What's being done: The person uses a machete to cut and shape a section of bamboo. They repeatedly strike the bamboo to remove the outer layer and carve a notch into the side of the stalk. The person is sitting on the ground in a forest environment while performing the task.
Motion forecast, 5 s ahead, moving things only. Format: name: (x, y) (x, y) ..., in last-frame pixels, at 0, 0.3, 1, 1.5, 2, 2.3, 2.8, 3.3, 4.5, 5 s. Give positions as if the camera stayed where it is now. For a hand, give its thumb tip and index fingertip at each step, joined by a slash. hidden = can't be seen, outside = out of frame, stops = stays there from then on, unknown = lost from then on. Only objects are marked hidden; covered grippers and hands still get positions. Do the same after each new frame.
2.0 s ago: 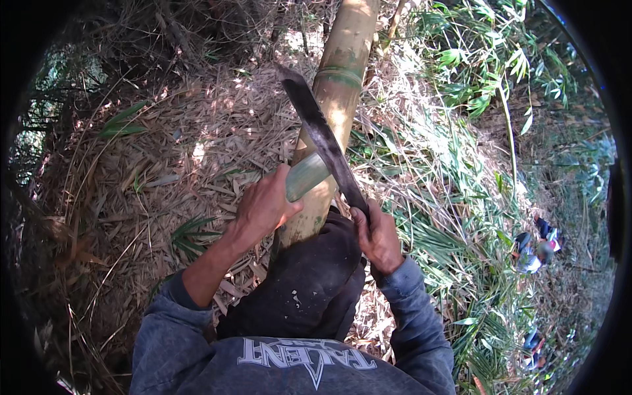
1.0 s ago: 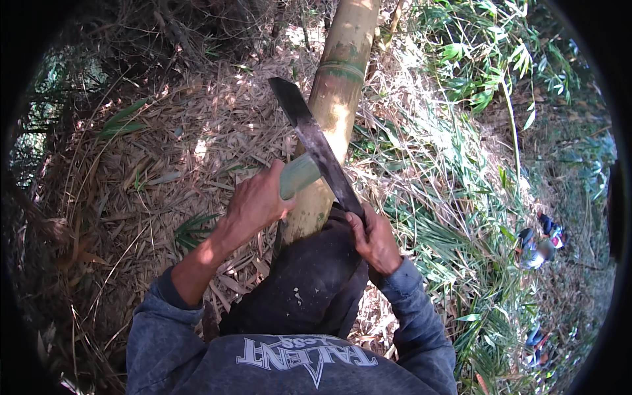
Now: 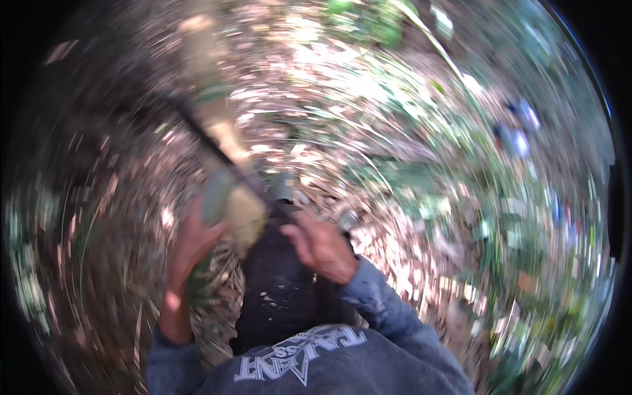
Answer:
machete with wooden handle: (232, 170) (289, 230) (331, 220) (227, 160) (224, 170) (210, 178) (214, 180) (224, 152) (222, 162) (208, 168)
short green bamboo section: (210, 215) (186, 209) (208, 204) (216, 229) (210, 240) (209, 238) (206, 239) (212, 208) (210, 206) (206, 233)
left hand: (229, 220)/(211, 193) (198, 202)/(189, 190) (224, 212)/(215, 186) (230, 222)/(212, 201) (225, 224)/(211, 206) (219, 221)/(209, 201) (221, 219)/(211, 199) (226, 201)/(218, 183) (224, 203)/(212, 192) (216, 212)/(201, 203)
right hand: (287, 230)/(291, 221) (300, 286)/(303, 277) (337, 289)/(332, 287) (287, 219)/(281, 201) (289, 226)/(274, 202) (280, 225)/(264, 202) (272, 221)/(265, 204) (271, 202)/(277, 196) (276, 207)/(281, 200) (267, 209)/(267, 202)

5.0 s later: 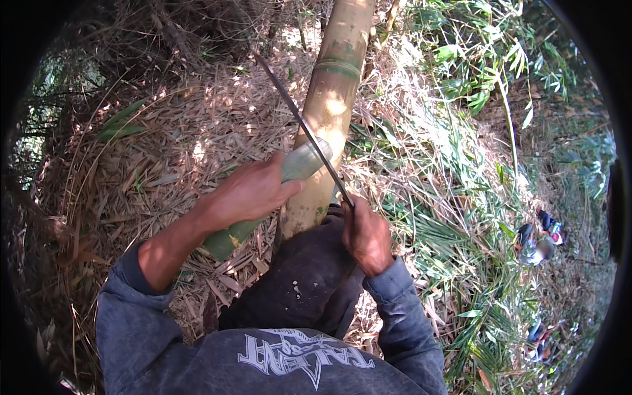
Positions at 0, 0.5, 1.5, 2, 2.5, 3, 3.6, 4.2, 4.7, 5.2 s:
machete with wooden handle: (310, 136) (303, 138) (323, 141) (332, 124) (339, 122) (322, 136) (339, 117) (325, 121) (311, 137) (306, 132)
short green bamboo section: (271, 195) (270, 193) (272, 181) (283, 167) (284, 166) (282, 169) (285, 166) (286, 166) (271, 181) (271, 184)
left hand: (296, 182)/(279, 163) (301, 178)/(281, 159) (299, 180)/(287, 152) (303, 173)/(297, 143) (303, 173)/(297, 139) (298, 181)/(292, 145) (297, 177)/(288, 145) (299, 174)/(283, 147) (293, 181)/(275, 151) (297, 181)/(277, 147)
right hand: (344, 208)/(348, 201) (343, 215)/(347, 206) (342, 212)/(346, 207) (350, 198)/(356, 202) (356, 200)/(361, 203) (346, 199)/(354, 193) (350, 194)/(357, 196) (351, 200)/(356, 195) (342, 203)/(345, 193) (340, 205)/(346, 204)

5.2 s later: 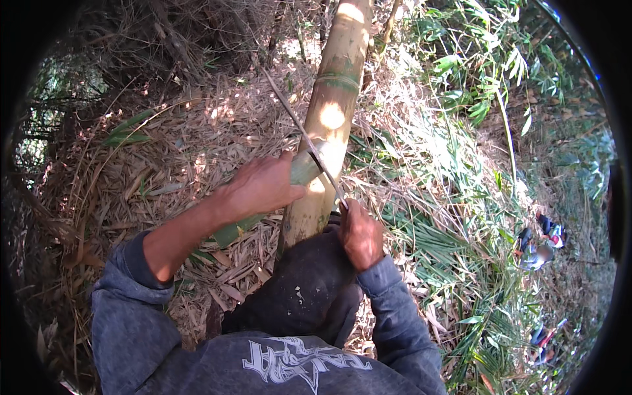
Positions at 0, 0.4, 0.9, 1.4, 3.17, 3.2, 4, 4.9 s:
machete with wooden handle: (308, 141) (338, 125) (330, 132) (317, 141) (277, 193) (276, 194) (405, 199) (429, 301)
short green bamboo section: (275, 192) (282, 171) (290, 167) (290, 168) (280, 176) (280, 176) (312, 244) (340, 313)
left hand: (300, 189)/(281, 156) (296, 182)/(288, 148) (305, 179)/(298, 147) (305, 178)/(298, 142) (289, 192)/(282, 158) (290, 192)/(282, 158) (321, 263)/(314, 213) (323, 306)/(339, 278)
right hand: (342, 211)/(347, 210) (350, 203)/(354, 206) (349, 192)/(357, 196) (345, 204)/(354, 205) (317, 239)/(321, 210) (315, 240)/(320, 211) (325, 301)/(374, 263) (351, 344)/(391, 318)

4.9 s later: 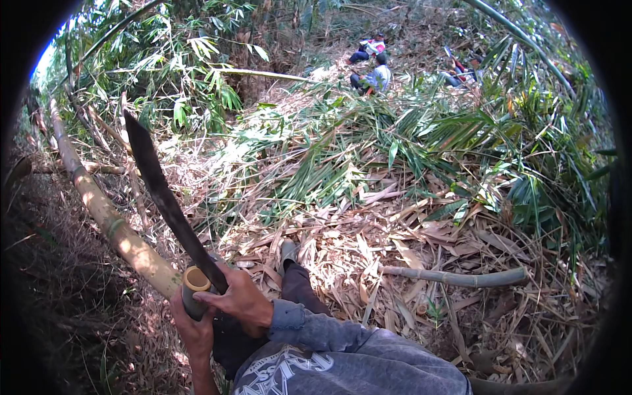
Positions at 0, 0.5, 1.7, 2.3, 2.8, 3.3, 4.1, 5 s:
machete with wooden handle: (183, 232) (184, 232) (203, 224) (223, 230) (225, 236) (228, 241) (228, 246) (220, 236)
short green bamboo section: (195, 296) (198, 297) (207, 289) (214, 309) (215, 312) (219, 315) (213, 311) (209, 309)
left hand: (211, 307)/(182, 287) (219, 310)/(188, 286) (232, 306)/(195, 278) (238, 308)/(208, 276) (236, 306)/(213, 279) (215, 286)/(221, 287) (207, 311)/(217, 295) (218, 318)/(211, 303)
right hand: (197, 298)/(199, 262) (202, 298)/(200, 262) (208, 288)/(207, 254) (222, 279)/(222, 256) (220, 277)/(223, 259) (219, 276)/(223, 259) (221, 276)/(221, 258) (219, 280)/(217, 257)

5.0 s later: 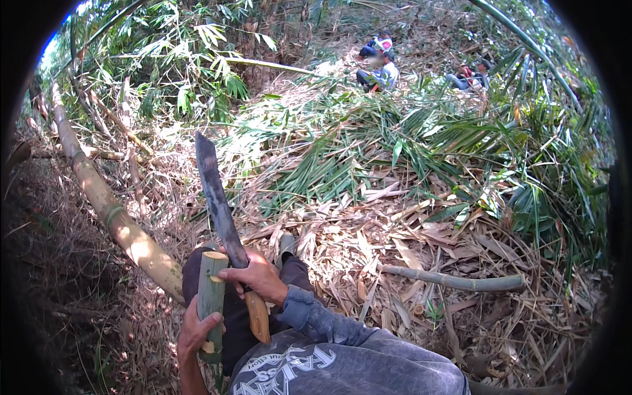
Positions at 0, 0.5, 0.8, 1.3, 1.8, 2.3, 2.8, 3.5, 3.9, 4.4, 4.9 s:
short green bamboo section: (210, 304) (211, 304) (210, 303) (204, 306) (195, 309) (191, 312) (188, 314) stops
left hand: (220, 313)/(212, 296) (221, 313)/(212, 296) (220, 313)/(212, 297) (215, 315)/(205, 301) (206, 315)/(196, 303) (200, 316)/(191, 306) (197, 316)/(190, 307) (194, 317)/(187, 308) (189, 317)/(184, 307) stops
right hand: (223, 274)/(220, 250) (222, 275)/(220, 251) (222, 275)/(220, 252) (235, 251)/(228, 248) (237, 256)/(233, 252) (233, 260)/(233, 263) (235, 267)/(231, 257) (239, 265)/(234, 253) (234, 265)/(230, 260) stops

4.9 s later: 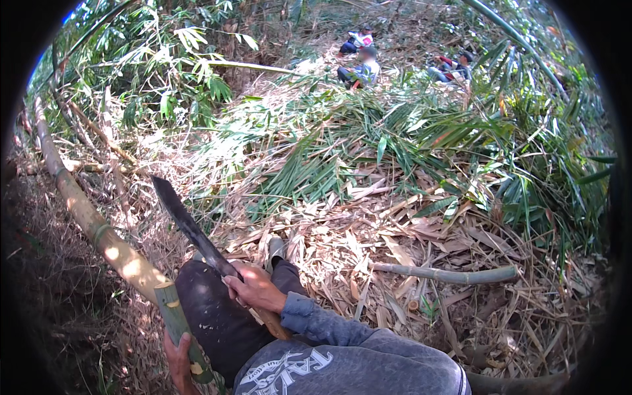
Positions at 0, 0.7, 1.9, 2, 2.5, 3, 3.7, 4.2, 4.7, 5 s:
machete with wooden handle: (209, 253) (207, 253) (204, 253) (204, 253) (202, 255) (199, 255) (201, 252) (153, 219) (128, 250) (129, 256)
short green bamboo section: (180, 330) (178, 331) (174, 331) (174, 331) (173, 331) (173, 331) (176, 333) (153, 314) (144, 295) (144, 298)
left hand: (184, 332)/(179, 323) (184, 334)/(176, 323) (177, 332)/(173, 325) (178, 332)/(174, 324) (177, 332)/(172, 324) (177, 332)/(172, 324) (178, 334)/(173, 326) (150, 306)/(148, 305) (140, 283)/(145, 292) (141, 284)/(143, 291)
right hand: (227, 278)/(221, 272) (223, 279)/(220, 276) (219, 278)/(215, 271) (218, 278)/(217, 274) (216, 278)/(212, 271) (214, 279)/(210, 269) (213, 274)/(213, 272) (174, 239)/(179, 244) (155, 255)/(161, 252) (153, 259)/(159, 255)

